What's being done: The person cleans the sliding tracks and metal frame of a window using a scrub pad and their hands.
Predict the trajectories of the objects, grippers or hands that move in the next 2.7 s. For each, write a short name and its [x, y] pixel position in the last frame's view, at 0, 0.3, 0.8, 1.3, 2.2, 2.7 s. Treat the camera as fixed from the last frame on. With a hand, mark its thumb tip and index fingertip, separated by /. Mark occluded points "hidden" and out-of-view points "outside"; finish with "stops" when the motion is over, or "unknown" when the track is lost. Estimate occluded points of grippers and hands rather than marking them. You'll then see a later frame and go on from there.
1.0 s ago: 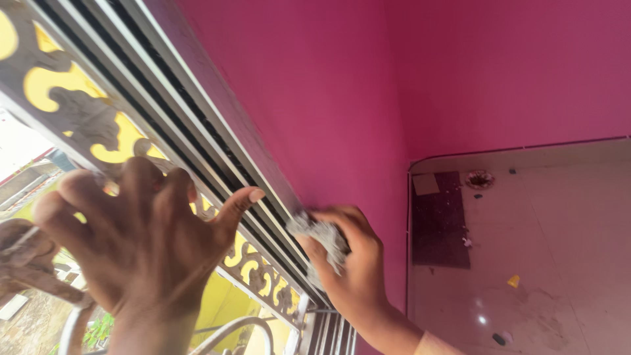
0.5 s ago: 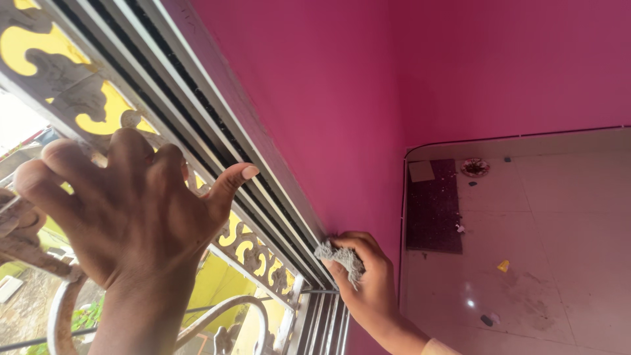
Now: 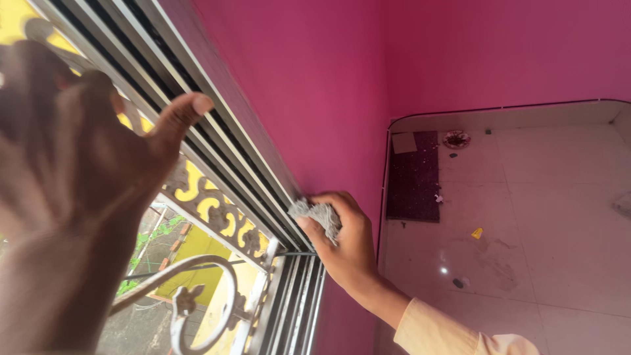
grey scrub pad: [317, 216] [311, 212] [303, 211] [324, 238] [315, 217] [305, 196]
left hand: [181, 121]/[114, 126] [269, 177]/[219, 138] [274, 224]/[238, 210] [277, 229]/[241, 232] [287, 253]/[263, 213] [238, 196]/[239, 164]
right hand: [301, 219]/[309, 206] [293, 214]/[302, 199] [288, 217]/[294, 200] [308, 233]/[315, 220] [299, 216]/[309, 205] [284, 194]/[290, 183]

